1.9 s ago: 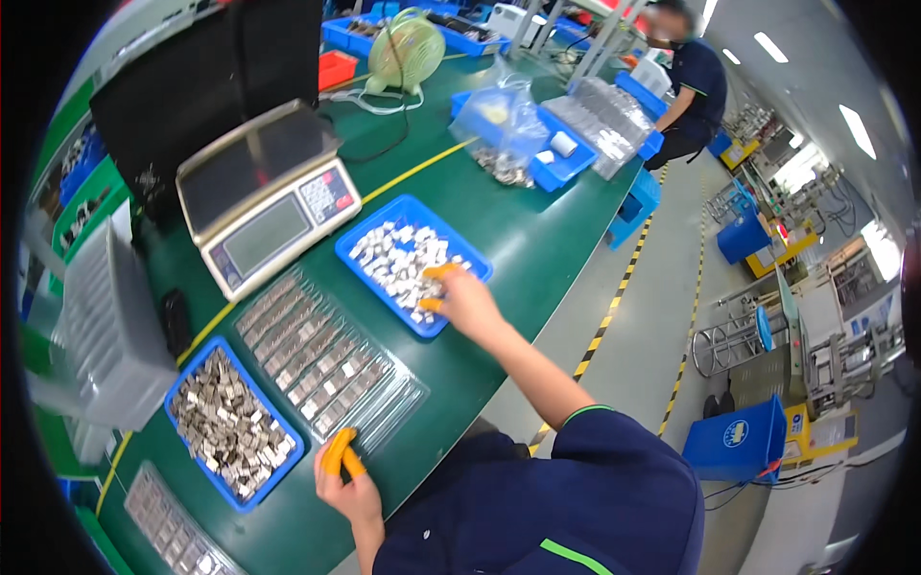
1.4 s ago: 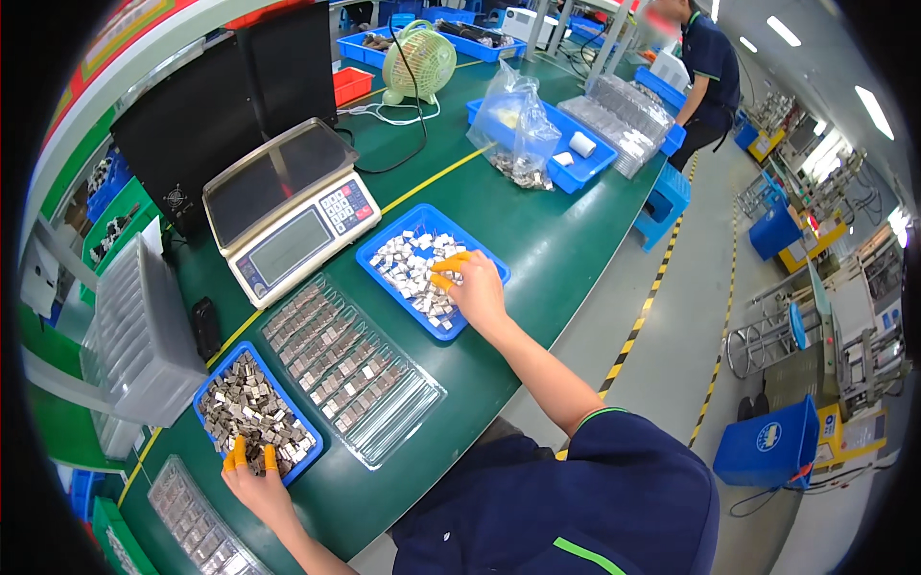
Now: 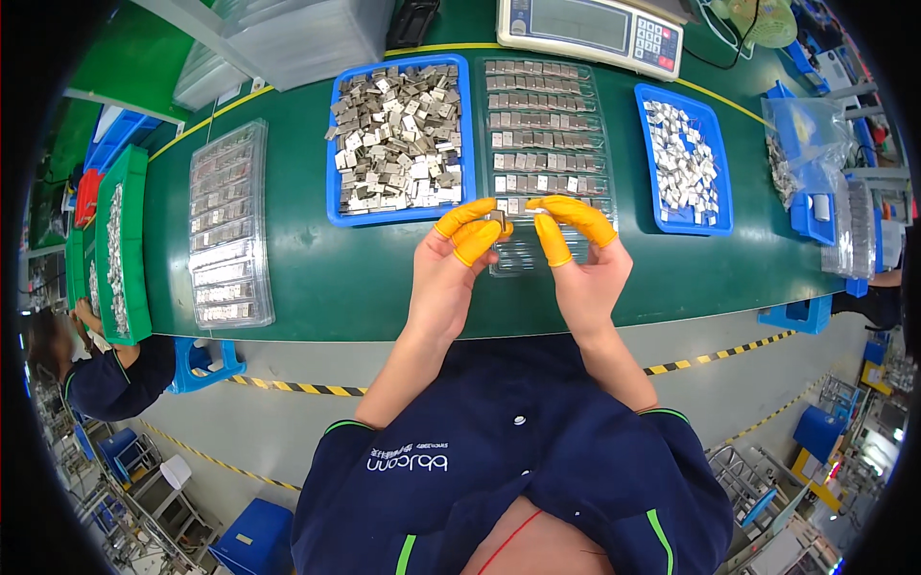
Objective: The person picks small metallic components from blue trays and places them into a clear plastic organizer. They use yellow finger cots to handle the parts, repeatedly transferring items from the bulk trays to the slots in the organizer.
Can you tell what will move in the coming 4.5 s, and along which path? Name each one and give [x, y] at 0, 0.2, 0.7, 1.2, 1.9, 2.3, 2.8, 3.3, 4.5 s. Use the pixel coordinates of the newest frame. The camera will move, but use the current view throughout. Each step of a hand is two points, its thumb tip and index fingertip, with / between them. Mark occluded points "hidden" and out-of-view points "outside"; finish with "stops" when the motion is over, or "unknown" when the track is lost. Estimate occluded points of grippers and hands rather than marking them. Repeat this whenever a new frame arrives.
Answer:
small metal shell: [501, 218] [501, 222] [516, 231] [521, 241] [516, 248] [503, 244] [504, 230] stops
small white wired insert: [535, 211] [554, 216] [532, 232] [532, 243] hidden hidden hidden hidden hidden
left hand: [485, 229]/[489, 206] [494, 230]/[497, 210] [508, 244]/[512, 223] [513, 252]/[508, 226] [501, 257]/[503, 235] [405, 208]/[399, 186] [435, 186]/[431, 167] [446, 193]/[444, 173] [493, 192]/[494, 169]
right hand: [539, 225]/[551, 204] [548, 234]/[556, 212] [544, 240]/[545, 223] [533, 259]/[540, 244] [525, 258]/[531, 240] [517, 242]/[518, 229] [669, 208]/[680, 195] [679, 191]/[687, 179] [640, 201]/[644, 186]

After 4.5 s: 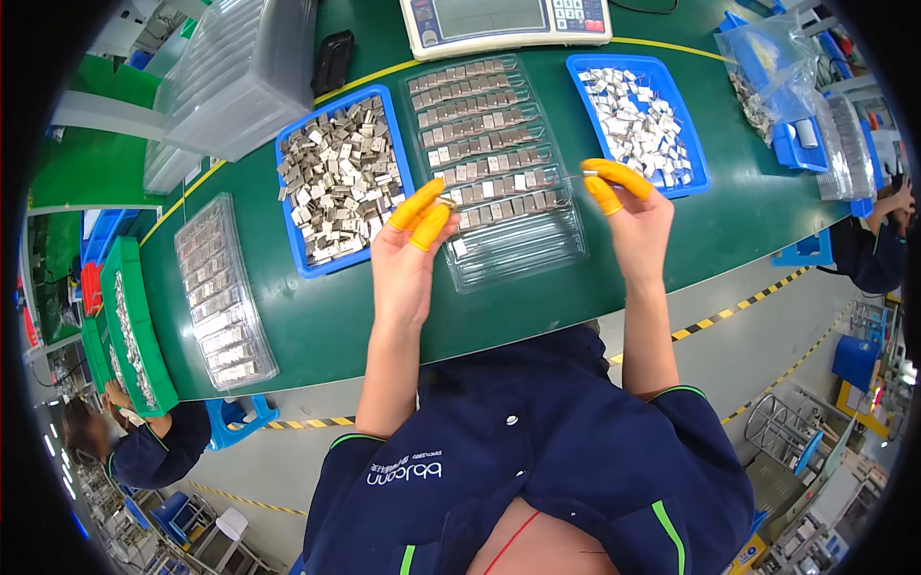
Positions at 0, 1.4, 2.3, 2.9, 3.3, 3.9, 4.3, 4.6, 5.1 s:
small metal shell: [445, 203] [488, 272] [471, 247] stops
small white wired insert: [589, 172] [501, 269] hidden hidden hidden hidden hidden hidden hidden
small metal shell: hidden hidden hidden hidden [388, 216] [423, 222] [490, 232] [499, 242] [505, 267]
small white wired insert: hidden hidden hidden hidden hidden [641, 147] [539, 221] [522, 239] [516, 267]
left hand: [435, 215]/[435, 190] [476, 279]/[479, 257] [390, 260]/[379, 242] [377, 226]/[359, 216] [383, 225]/[376, 211] [423, 235]/[413, 210] [484, 246]/[476, 220] [490, 254]/[483, 230] [493, 282]/[491, 260]
right hand: [591, 183]/[593, 165] [508, 272]/[504, 250] [491, 247]/[489, 235] [631, 200]/[634, 189] [631, 162]/[639, 148] [641, 152]/[647, 143] [543, 230]/[543, 204] [532, 240]/[533, 220] [523, 276]/[516, 240]

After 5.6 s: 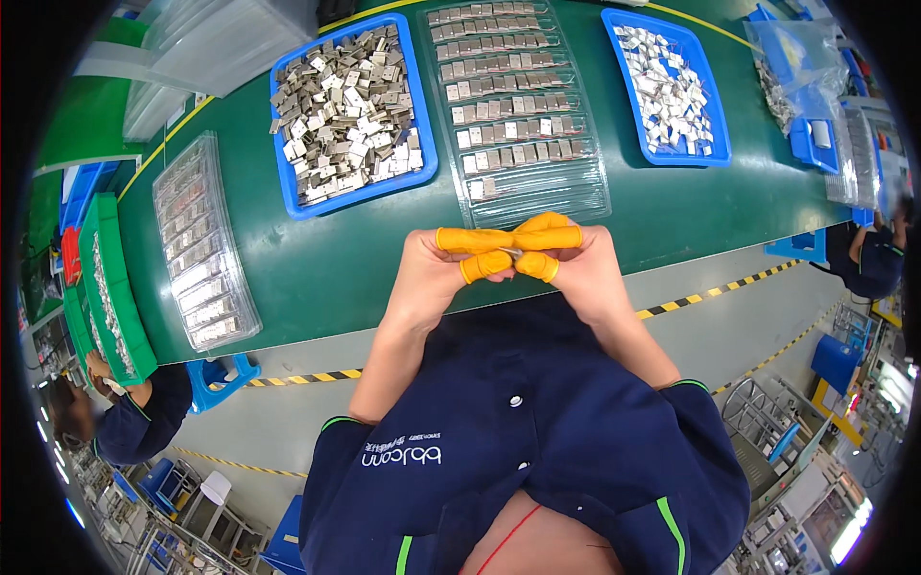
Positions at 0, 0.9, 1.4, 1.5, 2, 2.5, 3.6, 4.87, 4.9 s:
small metal shell: [514, 253] [503, 183] stops
small metal shell: hidden hidden hidden hidden [366, 149] [429, 142] [510, 193] [513, 182] [513, 182]
small white wired insert: hidden hidden hidden hidden hidden [657, 105] [523, 190] hidden hidden
left hand: [498, 256]/[502, 235] [393, 171]/[376, 166] [382, 146]/[365, 141] [375, 149]/[360, 144] [375, 155]/[351, 148] [426, 161]/[414, 131] [499, 206]/[495, 180] [377, 161]/[362, 143] [383, 159]/[368, 141]
right hand: [519, 258]/[514, 240] [552, 180]/[555, 165] [661, 150]/[668, 139] [668, 144]/[674, 131] [659, 119]/[667, 114] [657, 113]/[664, 100] [531, 204]/[532, 180] [542, 182]/[541, 169] [549, 175]/[549, 162]

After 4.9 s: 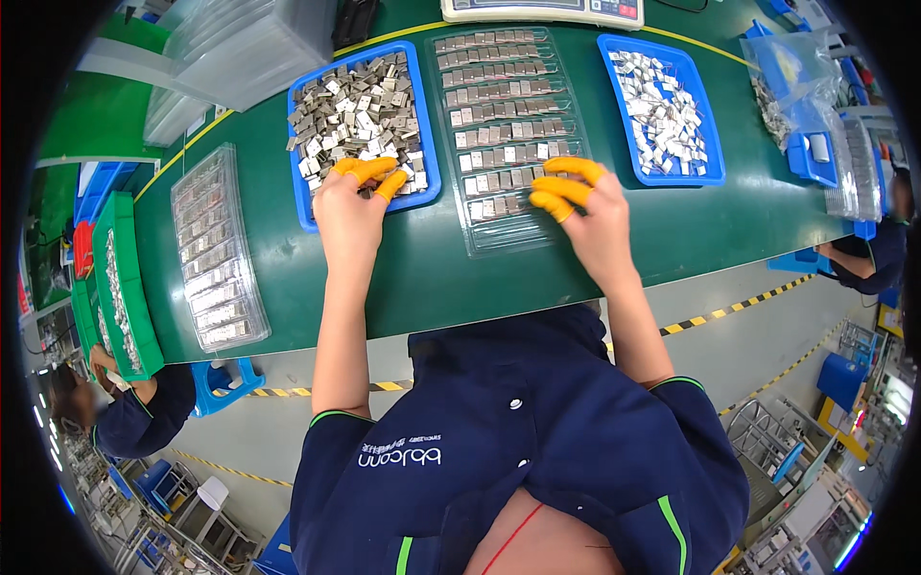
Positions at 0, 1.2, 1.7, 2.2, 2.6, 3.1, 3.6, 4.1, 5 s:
small metal shell: hidden hidden hidden hidden [415, 148] [527, 213] [529, 217] [540, 239] [520, 206]
small white wired insert: hidden [666, 136] [677, 139] [675, 138] [576, 175] [536, 223] [536, 227] hidden hidden
left hand: [392, 181]/[378, 163] [371, 172]/[365, 160] [391, 179]/[373, 182] [393, 166]/[383, 150] [414, 156]/[403, 145] [497, 209]/[510, 190] [501, 220]/[512, 199] [518, 231]/[520, 209] [395, 203]/[395, 187]
right hand: [545, 198]/[545, 186] [673, 143]/[674, 126] [686, 150]/[679, 133] [680, 151]/[675, 134] [586, 189]/[583, 165] [561, 227]/[562, 208] [563, 230]/[553, 212] [542, 238]/[533, 213] [536, 216]/[537, 204]

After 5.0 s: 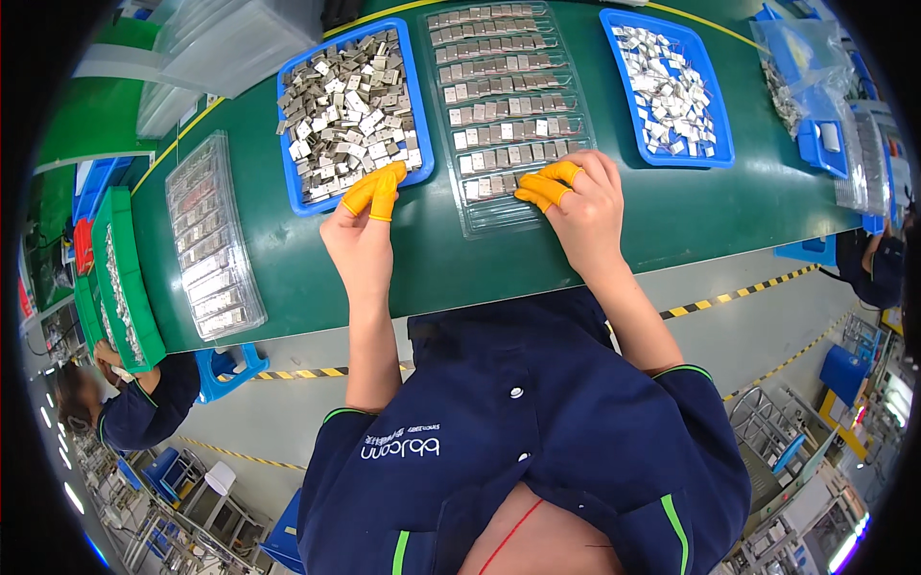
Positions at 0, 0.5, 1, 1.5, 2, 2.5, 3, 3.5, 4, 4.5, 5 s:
small metal shell: hidden hidden hidden [344, 170] [406, 141] [502, 175] [502, 170] [521, 202] [514, 202] [508, 202] [538, 181]
left hand: [389, 182]/[390, 166] [366, 145]/[352, 134] [381, 146]/[382, 127] [369, 147]/[356, 143] [397, 156]/[390, 136] [488, 185]/[484, 159] [488, 185]/[483, 157] [506, 209]/[509, 189] [522, 227]/[521, 230] [513, 216]/[520, 219] [491, 217]/[502, 234]
right hand: [537, 194]/[538, 182] [630, 151]/[636, 140] [668, 133]/[674, 125] [644, 113]/[652, 106] [659, 115]/[669, 114] [539, 169]/[534, 149] [534, 180]/[535, 155] [525, 211]/[519, 195] [547, 237]/[542, 213] [551, 219]/[549, 195] [561, 192]/[557, 182]

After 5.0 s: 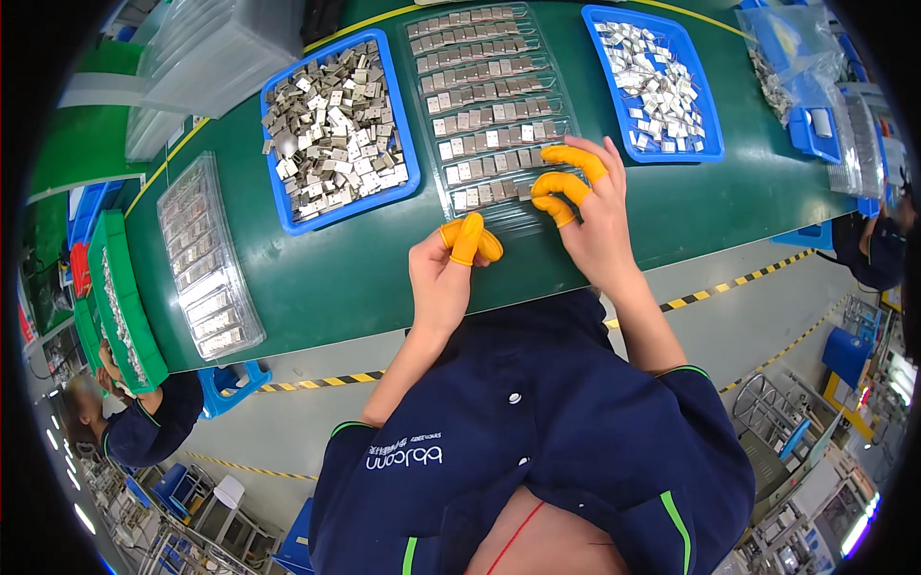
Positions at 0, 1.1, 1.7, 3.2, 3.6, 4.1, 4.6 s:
small metal shell: hidden hidden [387, 156] [496, 191] [510, 210] [525, 247] [530, 188]
small white wired insert: hidden hidden hidden [518, 177] [520, 208] hidden hidden
left hand: [478, 228]/[491, 244] [378, 173]/[362, 158] [386, 176]/[374, 151] [484, 205]/[484, 181] [492, 225]/[492, 199] [512, 253]/[515, 231] [402, 204]/[398, 179]
right hand: [548, 197]/[543, 189] [647, 132]/[649, 117] [638, 100]/[631, 78] [533, 185]/[525, 170] [536, 217]/[532, 199] [532, 257]/[527, 237] [555, 196]/[552, 184]

